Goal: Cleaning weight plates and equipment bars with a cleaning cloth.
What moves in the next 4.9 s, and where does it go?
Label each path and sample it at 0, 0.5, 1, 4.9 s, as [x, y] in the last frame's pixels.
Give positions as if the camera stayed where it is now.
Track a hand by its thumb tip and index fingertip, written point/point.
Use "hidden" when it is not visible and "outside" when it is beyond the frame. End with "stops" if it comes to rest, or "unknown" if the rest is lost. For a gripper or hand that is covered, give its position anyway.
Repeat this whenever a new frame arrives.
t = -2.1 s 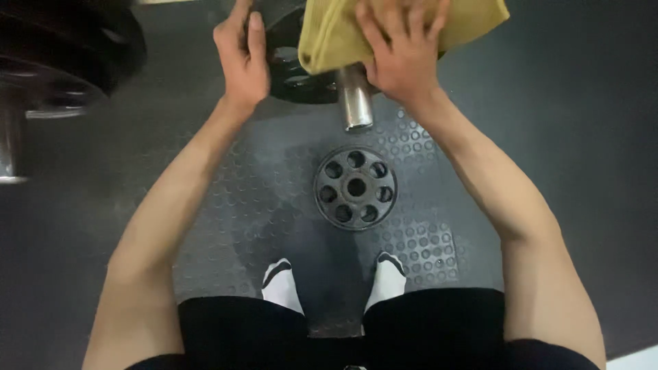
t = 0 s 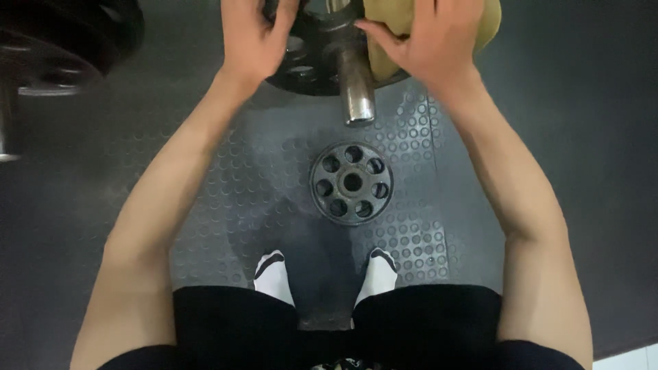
yellow-green cleaning cloth: hidden [410, 18] [423, 30] [395, 8]
large black weight plate with holes: [344, 36] [351, 28] [358, 25] [343, 30]
left hand: outside/[287, 0] outside outside outside/[276, 3]

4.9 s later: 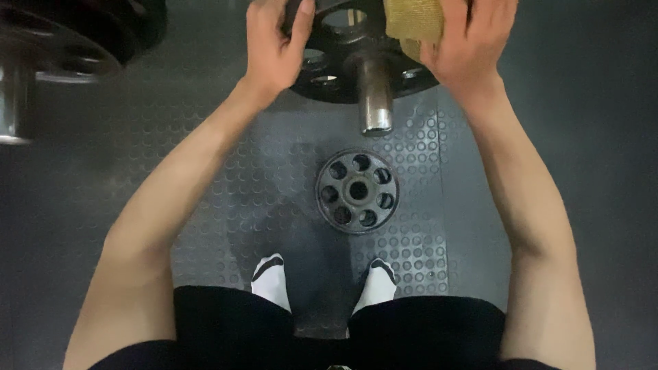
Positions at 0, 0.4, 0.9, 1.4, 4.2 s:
yellow-green cleaning cloth: [416, 21] [445, 39] [454, 36] [483, 53] hidden
left hand: [309, 1]/[303, 9] [308, 4]/[302, 8] [306, 3]/[300, 15] [299, 1]/[299, 3] outside
right hand: [443, 26]/outside [419, 62]/[427, 19] [407, 62]/[415, 17] [518, 27]/[527, 21] unknown

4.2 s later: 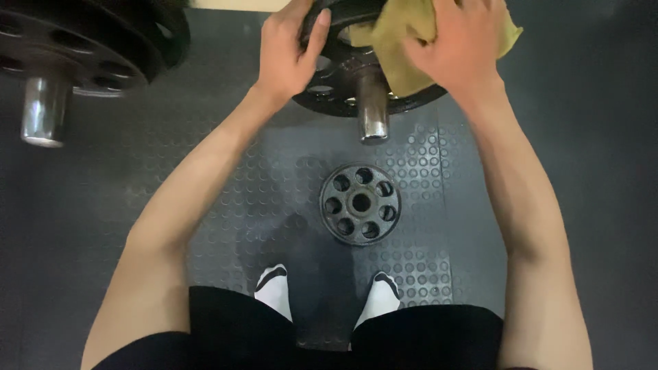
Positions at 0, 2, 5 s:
yellow-green cleaning cloth: hidden [441, 69] [397, 69]
left hand: [327, 14]/[322, 0] [280, 40]/[284, 21] [323, 9]/[316, 16]

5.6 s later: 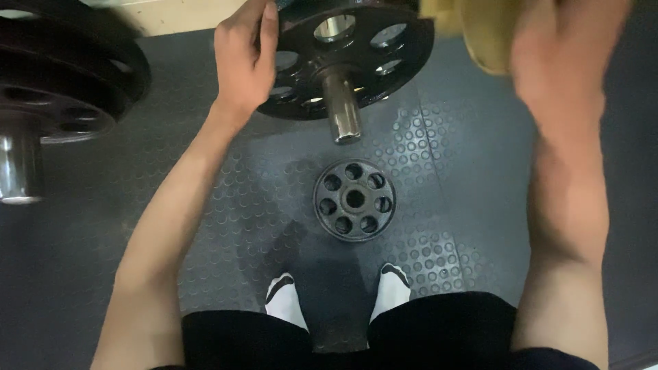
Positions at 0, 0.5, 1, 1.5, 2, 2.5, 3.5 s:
yellow-green cleaning cloth: [483, 26] [416, 37] [368, 45] [375, 43] stops
large black weight plate with holes: [339, 57] [328, 60] [329, 57] [328, 56] [329, 54] [329, 55] [324, 56]
left hand: [269, 10]/[274, 16] [266, 13]/[265, 32] [267, 10]/[266, 29] [264, 10]/[268, 22] [266, 10]/[269, 24] stops

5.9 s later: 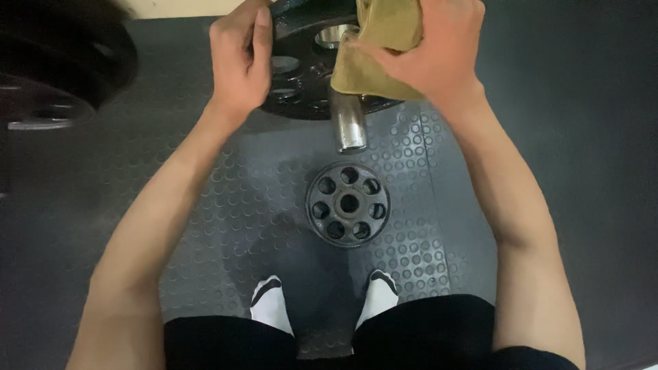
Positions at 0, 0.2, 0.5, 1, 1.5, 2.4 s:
yellow-green cleaning cloth: hidden [405, 48] [418, 49] [396, 50] [410, 25] [373, 58]
large black weight plate with holes: [341, 57] [338, 58] [335, 57] [331, 58] [330, 54] [327, 59]
left hand: [265, 11]/[278, 11] [259, 13]/[267, 31] [259, 11]/[265, 33] [257, 15]/[261, 38] [234, 47]/[246, 50] [240, 36]/[265, 7]

